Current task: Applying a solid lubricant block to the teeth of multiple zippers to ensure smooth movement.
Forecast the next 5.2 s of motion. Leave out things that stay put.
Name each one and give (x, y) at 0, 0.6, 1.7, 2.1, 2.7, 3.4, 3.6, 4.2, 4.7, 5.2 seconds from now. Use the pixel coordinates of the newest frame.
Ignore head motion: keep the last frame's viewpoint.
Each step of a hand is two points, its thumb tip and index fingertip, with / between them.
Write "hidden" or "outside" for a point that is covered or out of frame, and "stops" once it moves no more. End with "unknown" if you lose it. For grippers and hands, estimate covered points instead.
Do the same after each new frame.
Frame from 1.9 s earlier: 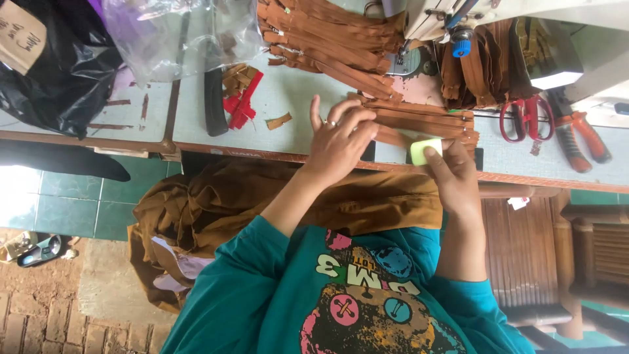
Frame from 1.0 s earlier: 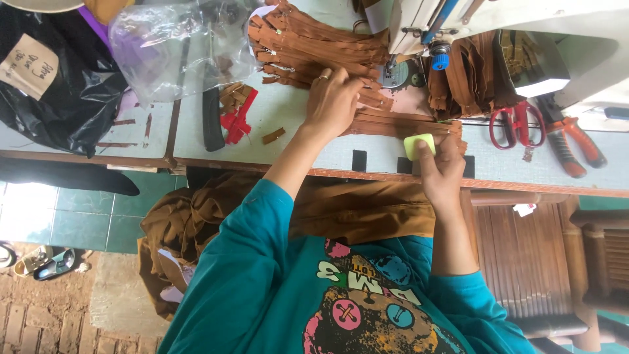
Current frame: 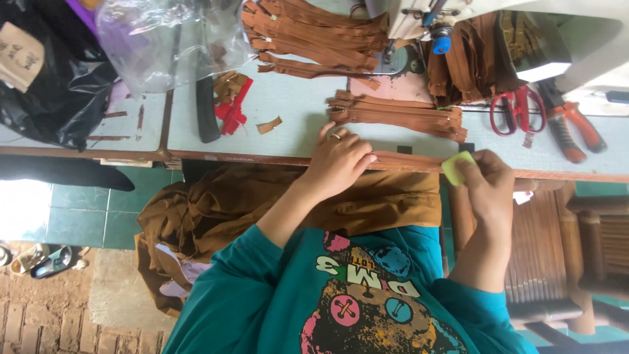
yellow-green wax block: (458, 167) (436, 176) (436, 179) (436, 178) (442, 173) (380, 146) (378, 144) (379, 155) (415, 158) (439, 161)
brown zipper: (401, 160) (410, 150) (405, 152) (404, 152) (403, 152) (414, 152) (427, 152) (411, 152) (397, 154) (399, 148)
left hand: (372, 157)/(365, 156) (372, 154)/(369, 152) (358, 156)/(358, 154) (363, 154)/(362, 154) (363, 155)/(362, 152) (361, 153)/(360, 154) (360, 153)/(359, 154) (361, 153)/(360, 153) (362, 155)/(360, 150) (369, 151)/(372, 149)
right hand: (462, 160)/(462, 162) (440, 172)/(438, 166) (442, 174)/(439, 175) (441, 175)/(439, 177) (447, 167)/(446, 162) (382, 148)/(384, 132) (381, 144)/(381, 130) (381, 155)/(383, 140) (415, 159)/(416, 159) (444, 160)/(440, 158)

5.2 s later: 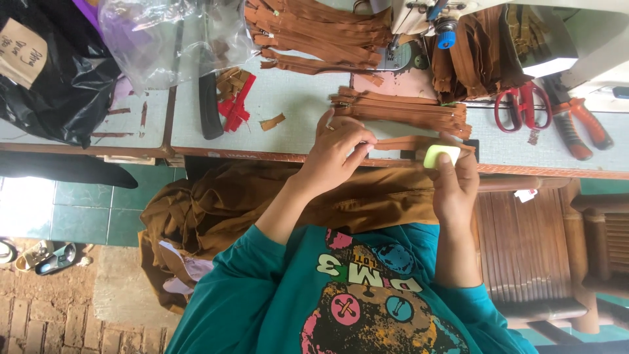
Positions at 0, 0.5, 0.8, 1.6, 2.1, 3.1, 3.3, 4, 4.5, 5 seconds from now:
yellow-green wax block: (441, 156) (459, 137) (467, 133) (385, 152) (383, 168) (483, 174) (464, 180) (462, 173) (458, 174) (457, 176)
brown zipper: (401, 144) (398, 123) (397, 113) (400, 114) (400, 114) hidden hidden hidden hidden hidden
brown zipper: (320, 67) (320, 67) (320, 67) (315, 90) (327, 125) (396, 149) (397, 148) (405, 150) (398, 147) (400, 147)
left hand: (371, 146)/(373, 144) (361, 127)/(362, 123) (361, 102)/(357, 95) (349, 113)/(362, 110) (360, 141)/(368, 144) (449, 161)/(465, 141) (448, 160)/(463, 144) (365, 160)/(381, 152) (360, 156)/(369, 148) (366, 148)/(368, 146)
right hand: (446, 155)/(441, 153) (462, 135)/(461, 136) (471, 132)/(473, 135) (391, 146)/(382, 153) (388, 162)/(379, 170) (488, 171)/(481, 171) (473, 177)/(464, 176) (470, 167)/(462, 165) (470, 167)/(467, 157) (466, 167)/(478, 141)

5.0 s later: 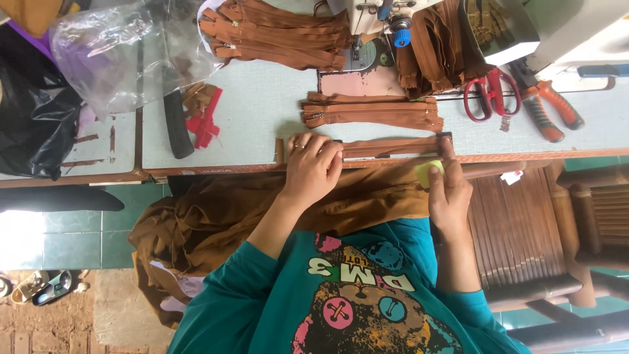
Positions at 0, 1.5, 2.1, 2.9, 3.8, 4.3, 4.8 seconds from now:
yellow-green wax block: (429, 173) (352, 151) (356, 154) (352, 163) (391, 148) (410, 151) (392, 137)
brown zipper: (371, 148) (364, 150) (372, 151) (369, 150) (362, 153) (360, 144) (358, 121)
left hand: (338, 153)/(339, 150) (334, 154)/(332, 153) (330, 154)/(332, 154) (333, 154)/(332, 153) (335, 157)/(335, 142) (336, 146)/(337, 145) (330, 128)/(335, 127)
right hand: (436, 164)/(445, 137) (355, 147)/(357, 132) (357, 152)/(359, 139) (353, 159)/(357, 152) (399, 146)/(400, 133) (417, 148)/(417, 147) (403, 137)/(403, 138)

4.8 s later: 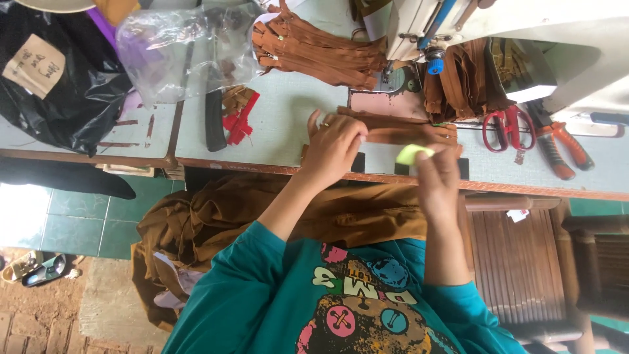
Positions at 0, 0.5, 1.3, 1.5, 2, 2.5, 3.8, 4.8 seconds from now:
yellow-green wax block: (415, 154) (448, 151) (427, 154) (429, 151) (443, 146) (401, 149) (432, 179) (438, 179)
brown zipper: hidden hidden hidden hidden (327, 67) (336, 87) (399, 161) (397, 161)
small bunch of brown zippers: (398, 126) (398, 126) (357, 111) (365, 111) stops
left hand: (358, 139)/(363, 139) (350, 123)/(360, 114) (389, 138)/(386, 109) (399, 138)/(395, 107) (357, 72)/(362, 67) (372, 119)/(375, 123) (363, 162)/(358, 158) (357, 165)/(365, 157)
right hand: (425, 156)/(425, 156) (456, 151)/(458, 151) (435, 156)/(435, 155) (438, 155)/(439, 154) (447, 149)/(453, 151) (400, 153)/(397, 147) (435, 184)/(463, 161) (443, 178)/(463, 158)

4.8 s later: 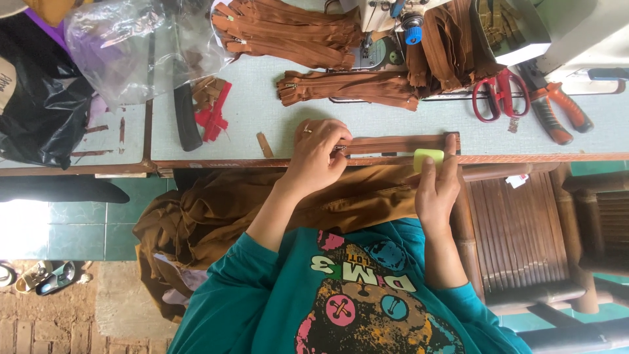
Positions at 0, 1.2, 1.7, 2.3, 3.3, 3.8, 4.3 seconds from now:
yellow-green wax block: (428, 160) (382, 146) (360, 144) (364, 139) (409, 142) (433, 144) (390, 117)
brown zipper: (383, 145) (366, 147) (377, 146) (376, 146) (374, 146) (374, 148) (337, 97)
left hand: (341, 152)/(349, 144) (344, 150)/(345, 147) (343, 150)/(342, 146) (342, 148)/(341, 147) (341, 150)/(342, 146) (340, 148)/(341, 144) (297, 101)/(297, 91)
right hand: (432, 159)/(453, 135) (378, 148)/(383, 136) (364, 141)/(365, 127) (366, 137)/(369, 122) (412, 142)/(415, 138) (438, 142)/(436, 143) (396, 117)/(397, 116)

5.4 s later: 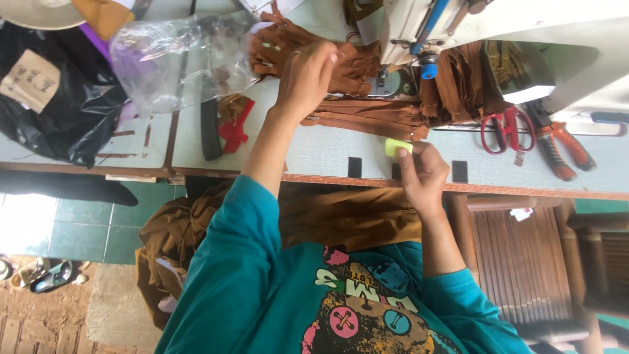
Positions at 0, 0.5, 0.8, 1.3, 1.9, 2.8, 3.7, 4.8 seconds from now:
yellow-green wax block: (398, 148) (405, 161) (452, 174) (456, 178) (429, 188) (428, 188) (432, 187) (371, 159)
brown zipper: (332, 57) (376, 153) (393, 167) (400, 170) (397, 169) (397, 168) (395, 169) (391, 169)
left hand: (331, 54)/(332, 62) (372, 148)/(375, 148) (359, 165)/(353, 167) (364, 169)/(358, 163) (359, 171)/(365, 162) (357, 170)/(359, 168) (358, 170)/(358, 168) (354, 169)/(353, 169)
right hand: (404, 151)/(405, 149) (416, 159)/(411, 163) (459, 172)/(455, 175) (463, 176)/(465, 180) (437, 186)/(433, 187) (438, 186)/(433, 187) (441, 183)/(438, 177) (375, 155)/(378, 145)

